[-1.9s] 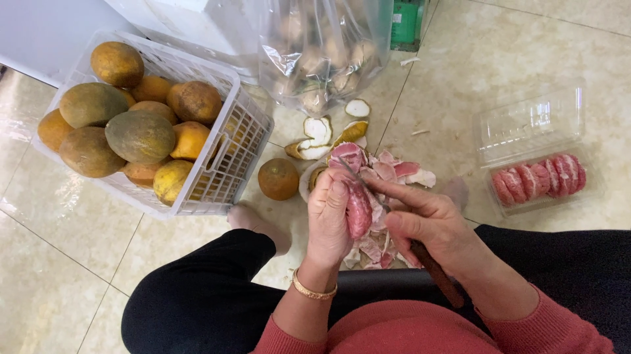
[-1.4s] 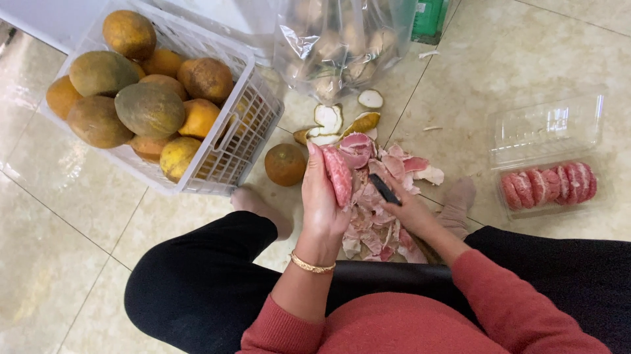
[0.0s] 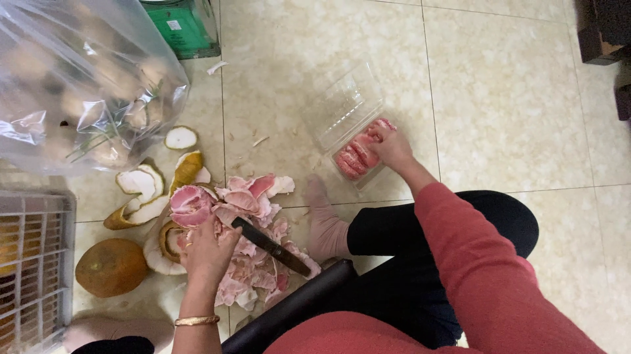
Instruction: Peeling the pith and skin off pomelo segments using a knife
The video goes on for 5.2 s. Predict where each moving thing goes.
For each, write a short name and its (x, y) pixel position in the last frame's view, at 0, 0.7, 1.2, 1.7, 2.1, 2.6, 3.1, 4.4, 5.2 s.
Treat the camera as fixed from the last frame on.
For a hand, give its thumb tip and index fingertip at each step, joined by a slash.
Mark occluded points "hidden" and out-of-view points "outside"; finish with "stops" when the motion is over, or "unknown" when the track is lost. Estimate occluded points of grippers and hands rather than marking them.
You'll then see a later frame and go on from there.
dark knife with wooden handle: (271, 246) (271, 246) (271, 246) (281, 233) (293, 224) (286, 224) (257, 268) stops
peeled pink pomelo segment: (373, 144) (365, 146) (359, 145) stops
pomelo chunk with white pith: (191, 206) (191, 206) (191, 206) (182, 202) (202, 191) (152, 208) (143, 275) (93, 315) (84, 313)
left hand: (241, 229)/(214, 213) (234, 231)/(219, 220) (195, 259)/(165, 250) (214, 217)/(196, 194) (232, 203)/(211, 173) (177, 202)/(151, 188) (140, 240)/(172, 220) (127, 246)/(139, 244) (128, 240)/(146, 240)
right hand: (365, 147)/(366, 136) (360, 156)/(359, 144) (263, 235)/(249, 217) (281, 249)/(264, 217) (287, 242)/(280, 206) (273, 223)/(274, 196) (181, 260)/(170, 202) (183, 264)/(159, 219) (147, 253)/(132, 226)

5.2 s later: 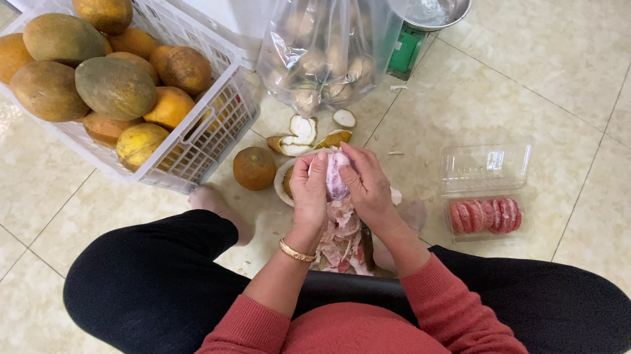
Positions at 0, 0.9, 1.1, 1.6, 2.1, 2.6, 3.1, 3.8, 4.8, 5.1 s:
pomelo chunk with white pith: (334, 174) (331, 176) (331, 177) (331, 180) (330, 175) (331, 178) (331, 179) (335, 178) (364, 203) (370, 187)
pink pomelo segment with membrane: hidden hidden hidden hidden hidden hidden hidden hidden (355, 205) (288, 177)
left hand: (320, 151)/(323, 160) (337, 155)/(334, 162) (338, 155)/(334, 161) (319, 149)/(322, 161) (315, 145)/(318, 159) (316, 145)/(320, 158) (312, 141)/(318, 155) (319, 146)/(323, 157) (357, 187)/(360, 179) (275, 163)/(290, 160)
right hand: (341, 168)/(340, 144) (350, 171)/(340, 152) (351, 173)/(340, 152) (349, 173)/(343, 152) (345, 190)/(339, 162) (348, 190)/(340, 163) (350, 190)/(346, 159) (344, 164)/(340, 148) (370, 188)/(368, 184) (375, 176)/(374, 169)

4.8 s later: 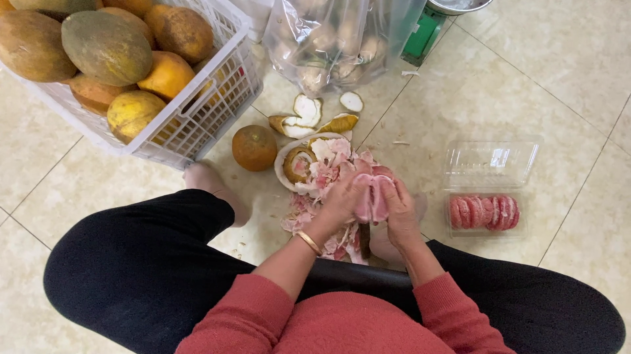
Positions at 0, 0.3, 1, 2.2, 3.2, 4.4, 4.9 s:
dark knife with wooden handle: (365, 236) (365, 236) (350, 217) (425, 194) (409, 162) (418, 167) (428, 172)
pomelo chunk with white pith: (378, 197) (382, 181) (333, 181) stops
pink pomelo segment with membrane: (363, 197) (293, 162) (294, 145) (306, 126) (313, 119) (314, 130) (342, 145)
left hand: (367, 178)/(370, 169) (280, 146)/(296, 143) (267, 125)/(294, 118) (276, 109)/(297, 86) (288, 106)/(309, 73) (277, 119)/(302, 81) (309, 154)/(321, 106)
right hand: (381, 180)/(378, 176) (385, 168)/(383, 160) (337, 232)/(359, 227) (372, 196)/(366, 148) (340, 195)/(344, 150) (349, 194)/(345, 136) (358, 201)/(353, 151)

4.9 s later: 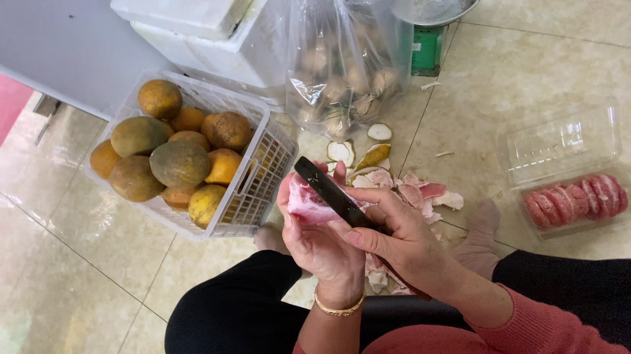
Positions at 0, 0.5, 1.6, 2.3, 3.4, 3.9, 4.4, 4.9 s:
dark knife with wooden handle: (357, 218) (367, 222) (373, 224) (391, 215) (393, 217) (403, 216) (370, 218) (374, 208)
pink pomelo segment with membrane: (317, 200) (325, 207) (328, 198) (336, 191) (318, 193) (328, 200) (342, 208) (343, 205)
left hand: (291, 214)/(294, 175) (304, 223)/(301, 184) (296, 197)/(321, 167) (300, 191)/(313, 174) (284, 180)/(307, 167) (295, 185)/(310, 171) (321, 191)/(328, 175) (327, 196)/(334, 179)
right hand: (352, 239)/(341, 196) (363, 243)/(362, 210) (372, 236)/(361, 213) (401, 203)/(377, 199) (399, 213)/(382, 183) (408, 226)/(384, 181) (365, 230)/(350, 176) (378, 215)/(355, 179)

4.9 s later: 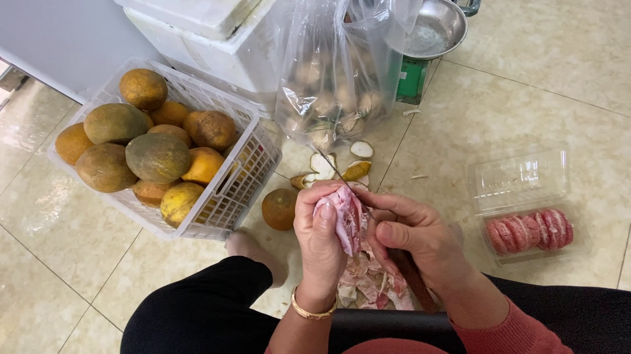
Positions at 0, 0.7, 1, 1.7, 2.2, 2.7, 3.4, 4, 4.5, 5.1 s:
dark knife with wooden handle: (375, 221) (395, 250) (366, 228) (381, 220) (395, 229) (396, 222) (392, 217) (395, 217) (364, 204) (363, 214)
pink pomelo segment with membrane: (343, 217) (341, 213) (342, 218) (344, 216) (345, 212) (354, 208) (347, 200) (318, 190) (319, 193) (336, 199)
left hand: (329, 207)/(334, 192) (312, 188)/(326, 181) (321, 194)/(332, 185) (337, 206)/(332, 188) (329, 198)/(326, 183) (345, 196)/(342, 163) (369, 214)/(341, 184) (319, 186)/(302, 183) (316, 190)/(297, 182) (326, 182)/(328, 183)
right hand: (380, 228)/(357, 193) (382, 233)/(375, 178) (355, 245)/(353, 188) (381, 218)/(365, 188) (399, 208)/(370, 189) (406, 185)/(405, 231) (397, 190)/(383, 213) (398, 195)/(390, 209) (346, 204)/(371, 158) (347, 212)/(359, 167)

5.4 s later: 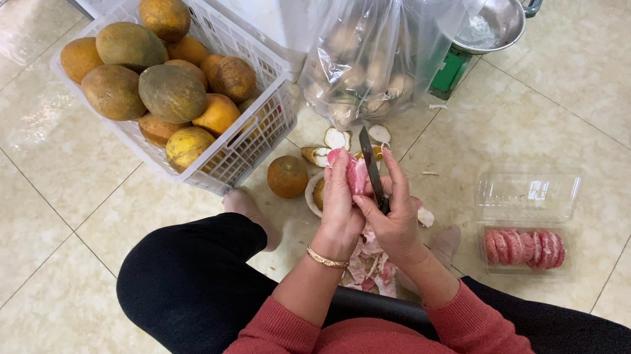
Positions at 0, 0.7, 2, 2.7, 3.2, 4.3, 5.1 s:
dark knife with wooden handle: (382, 198) (421, 178) (406, 235) (417, 249) stops
pink pomelo segment with membrane: (350, 172) (368, 179) (351, 159) (366, 163) (374, 167) (388, 170) (387, 171)
left hand: (341, 155)/(336, 162) (368, 163)/(372, 176) (344, 161)/(331, 142) (359, 166)/(347, 142) (365, 169)/(354, 146) (382, 175)/(378, 148) (382, 179)/(376, 152)
right hand: (358, 196)/(389, 152) (400, 183)/(422, 126) (396, 240)/(404, 219) (417, 184)/(413, 180) (422, 179)/(429, 158) (393, 183)/(400, 148) (392, 185)/(399, 151)

